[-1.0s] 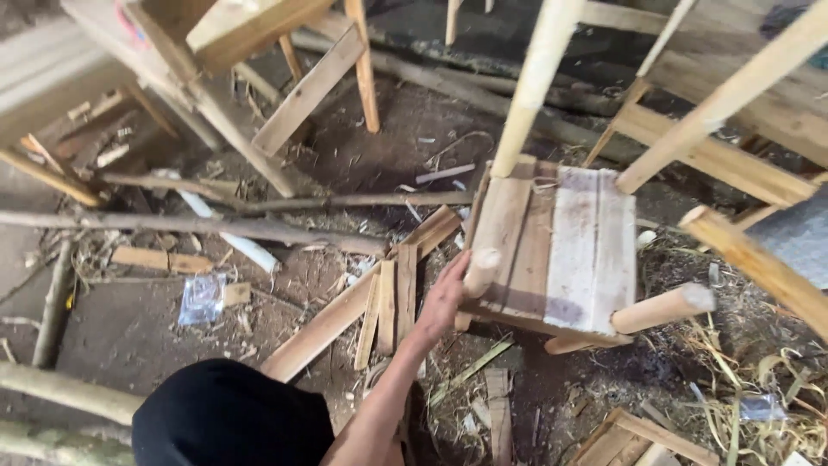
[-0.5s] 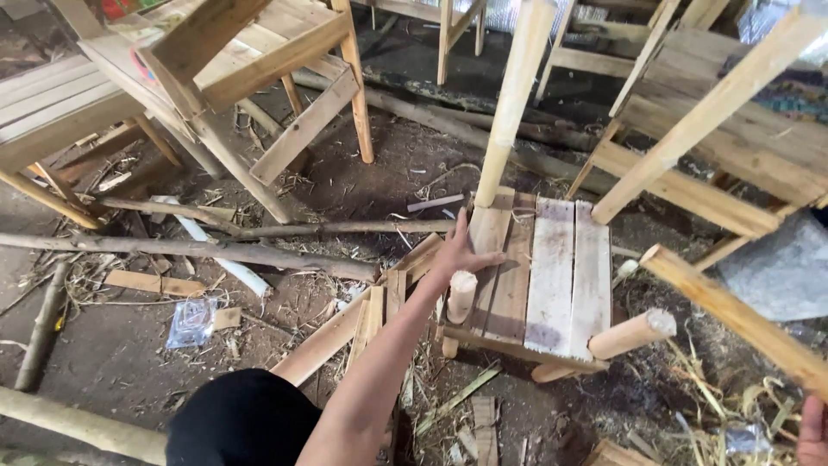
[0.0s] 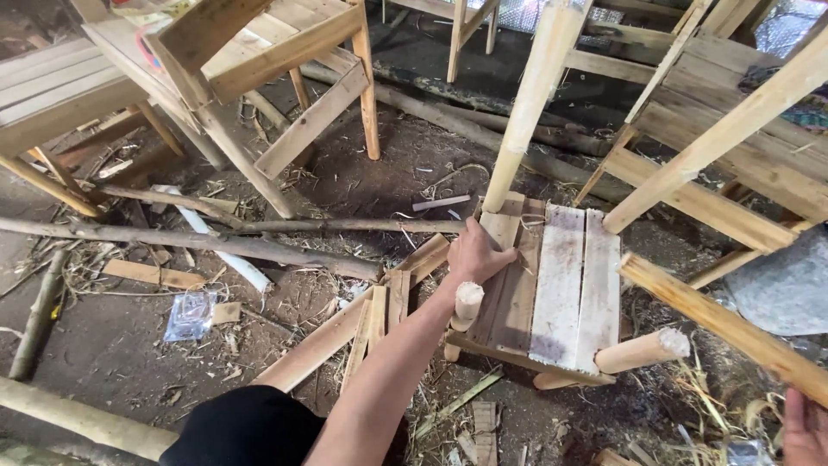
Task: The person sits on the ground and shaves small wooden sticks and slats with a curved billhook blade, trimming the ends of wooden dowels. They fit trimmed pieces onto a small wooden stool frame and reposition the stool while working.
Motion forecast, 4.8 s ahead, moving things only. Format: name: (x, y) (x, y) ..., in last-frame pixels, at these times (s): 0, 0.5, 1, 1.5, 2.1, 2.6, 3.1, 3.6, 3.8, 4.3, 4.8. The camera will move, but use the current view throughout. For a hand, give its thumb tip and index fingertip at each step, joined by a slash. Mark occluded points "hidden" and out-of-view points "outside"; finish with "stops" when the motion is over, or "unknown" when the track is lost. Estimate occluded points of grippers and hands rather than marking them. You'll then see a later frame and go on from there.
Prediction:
wooden stool frame with slatted seat and upright posts: (538, 285) (540, 285) (538, 286) (540, 291) (540, 285) (538, 284) (530, 284) (532, 288) (538, 312) (542, 345) (542, 361)
long peeled yellow-brown wooden pole: hidden (697, 284) (673, 274) (677, 282) (680, 293) (729, 386) (655, 405) outside stops
left hand: (512, 252)/(482, 234) (515, 251)/(482, 230) (514, 251)/(481, 229) (515, 252)/(479, 227) (464, 244)/(469, 224) (464, 254)/(467, 231) (472, 268)/(472, 270) (457, 277)/(455, 270) (452, 307)/(452, 291) (437, 338)/(447, 317) (435, 344)/(446, 324)

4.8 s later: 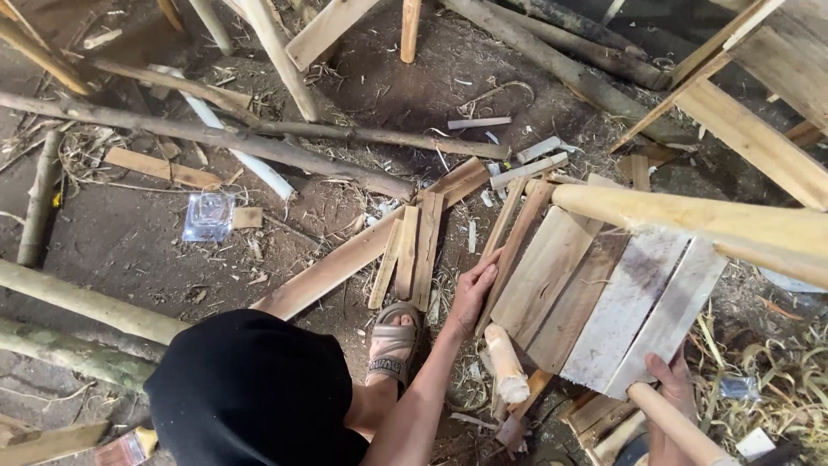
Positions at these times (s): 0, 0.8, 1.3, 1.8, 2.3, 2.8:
wooden stool frame with slatted seat and upright posts: (600, 295) (602, 288) (606, 286) (608, 258) (594, 213) (593, 214)
left hand: (497, 269)/(503, 250) (505, 266)/(509, 246) (511, 267)/(511, 245) (514, 238)/(515, 228) (520, 199)/(519, 204) (519, 186)/(517, 191)
right hand: (652, 354)/(671, 321) (656, 346)/(672, 331) (666, 348)/(690, 328) outside (631, 188)/(625, 178) (603, 118)/(591, 111)

